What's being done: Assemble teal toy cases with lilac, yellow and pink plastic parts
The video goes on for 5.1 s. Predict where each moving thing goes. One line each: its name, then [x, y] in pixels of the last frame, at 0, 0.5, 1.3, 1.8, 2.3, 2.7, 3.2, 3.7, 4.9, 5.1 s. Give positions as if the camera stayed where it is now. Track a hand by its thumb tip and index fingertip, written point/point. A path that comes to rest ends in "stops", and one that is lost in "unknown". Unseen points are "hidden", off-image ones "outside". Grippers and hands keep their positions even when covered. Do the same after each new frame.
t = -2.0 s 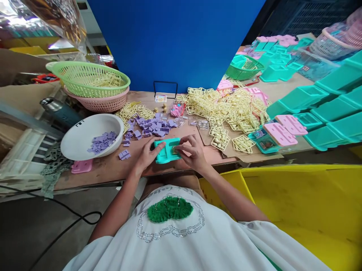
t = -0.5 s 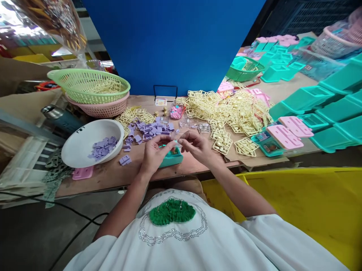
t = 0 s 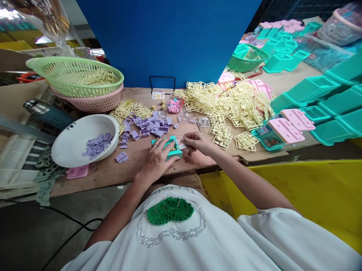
small clear plastic window piece: [182, 144] [182, 145] [182, 146] [180, 143] [176, 145] [173, 147] hidden hidden [182, 143] [183, 144]
left hand: [176, 156]/[177, 143] [176, 155]/[180, 143] [177, 155]/[181, 143] [171, 156]/[156, 131] [174, 158]/[156, 133] [173, 157]/[155, 134] [173, 157]/[157, 136] [172, 157]/[160, 138] stops
right hand: [178, 141]/[187, 145] [177, 142]/[188, 145] [176, 139]/[184, 143] [188, 142]/[180, 142] [169, 158]/[163, 150] [176, 144]/[170, 139] [171, 145]/[169, 132] [170, 153]/[164, 149] [180, 140]/[183, 140] [178, 138]/[184, 140]

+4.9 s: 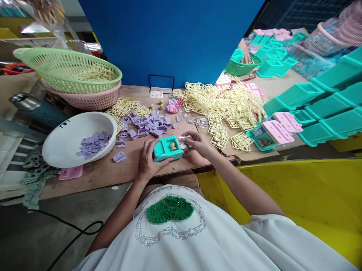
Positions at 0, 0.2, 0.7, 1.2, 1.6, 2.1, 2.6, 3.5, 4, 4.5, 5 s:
small clear plastic window piece: [182, 143] [183, 144] [183, 145] [171, 146] hidden hidden hidden [182, 143] [183, 147] [172, 145] [176, 152]
left hand: [172, 157]/[160, 138] [171, 157]/[161, 138] [172, 158]/[161, 140] [172, 158]/[161, 139] [171, 157]/[162, 139] [172, 157]/[161, 139] [171, 158]/[161, 139] [179, 155]/[174, 137] [179, 156]/[175, 138] [175, 155]/[168, 134] [172, 159]/[158, 141]
right hand: [180, 140]/[183, 140] [179, 138]/[184, 140] [179, 139]/[183, 139] [180, 151]/[172, 146] [172, 155]/[164, 147] [172, 151]/[166, 145] [169, 147]/[166, 140] [176, 136]/[181, 141] [179, 137]/[181, 143] [178, 151]/[170, 149] [172, 156]/[170, 140]

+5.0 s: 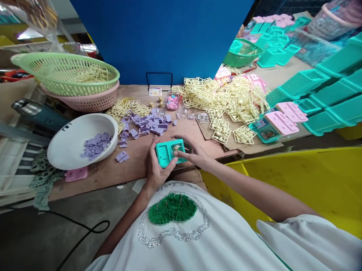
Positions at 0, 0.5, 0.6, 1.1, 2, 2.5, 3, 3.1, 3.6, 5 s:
small clear plastic window piece: [177, 149] [178, 152] [178, 153] [179, 156] [178, 153] [178, 152] [177, 152] [177, 152] [177, 152] [174, 146]
left hand: [173, 156]/[159, 138] [171, 156]/[161, 147] [172, 156]/[162, 147] [173, 155]/[161, 149] [165, 151]/[161, 148] [166, 151]/[161, 147] [174, 157]/[161, 144] [174, 156]/[160, 144] [164, 153]/[159, 142] [160, 146]/[158, 138]
right hand: [173, 153]/[171, 137] [173, 157]/[171, 136] [173, 158]/[171, 137] [172, 163]/[174, 134] [169, 159]/[174, 133] [168, 159]/[173, 135] [170, 152]/[173, 135] [170, 151]/[173, 134] [168, 161]/[176, 133] [171, 154]/[170, 134]

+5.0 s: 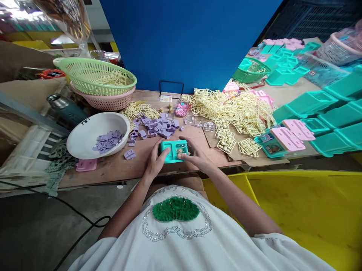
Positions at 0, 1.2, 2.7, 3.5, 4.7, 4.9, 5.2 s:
tiny lilac plastic insert: hidden hidden [111, 142] [105, 131] [168, 143] hidden hidden
left hand: [167, 148]/[165, 140] [160, 143]/[159, 138] [112, 148]/[114, 144] [107, 128]/[104, 127] [172, 155]/[164, 135] [175, 155]/[165, 139] [178, 155]/[166, 139]
right hand: [177, 156]/[177, 138] [175, 148]/[175, 134] [175, 143]/[177, 135] [179, 140]/[174, 137] [166, 141]/[172, 145] [169, 143]/[174, 147] [171, 145]/[175, 148]

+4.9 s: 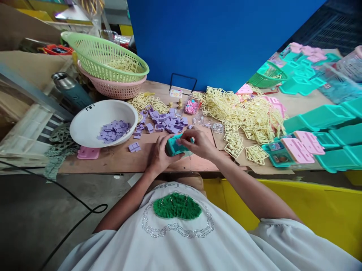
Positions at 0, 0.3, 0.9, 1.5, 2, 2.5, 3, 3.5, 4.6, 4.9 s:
left hand: [182, 153]/[174, 135] [185, 153]/[174, 136] [185, 153]/[175, 135] [185, 153]/[173, 135] [186, 154]/[174, 136] [184, 154]/[172, 137] [184, 154]/[171, 136] [183, 154]/[171, 137] [180, 162]/[182, 139] [180, 163]/[181, 138]
right hand: [178, 140]/[183, 144] [179, 142]/[183, 146] [180, 142]/[182, 145] [178, 141]/[181, 143] [180, 142]/[181, 144] [175, 141]/[182, 142] [177, 141]/[183, 145] [174, 143]/[181, 148] [178, 150]/[185, 157] [181, 150]/[180, 155]

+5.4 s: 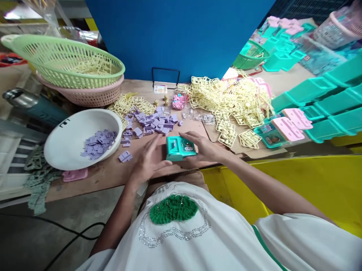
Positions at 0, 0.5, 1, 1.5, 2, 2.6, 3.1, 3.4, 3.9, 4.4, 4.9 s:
teal toy case: [180, 148] [188, 150] [191, 150] [191, 151] [188, 150] [186, 152] [186, 152] [186, 152] [186, 152] [181, 150] [180, 149]
tiny lilac plastic insert: [173, 145] [176, 145] [179, 146] [182, 146] [179, 147] [176, 148] [176, 148] [176, 148] hidden hidden hidden
lilac plastic door panel: hidden hidden hidden hidden hidden hidden hidden hidden [172, 135] [176, 145] [173, 145]
left hand: [168, 159]/[160, 136] [176, 145]/[172, 137] [180, 145]/[175, 142] [176, 142]/[172, 138] [182, 156]/[176, 137] [128, 158]/[126, 149] [142, 141]/[147, 132] [151, 132]/[151, 134] [168, 137]/[169, 136] [176, 156]/[167, 136] [176, 155]/[169, 137]
right hand: [184, 159]/[178, 133] [176, 146]/[171, 139] [182, 144]/[177, 141] [188, 151]/[181, 150] [182, 150]/[180, 140] [191, 140]/[186, 136] [190, 143]/[185, 145] [192, 145]/[187, 146] [177, 144]/[168, 125] [178, 148]/[170, 139] [178, 147]/[169, 144]

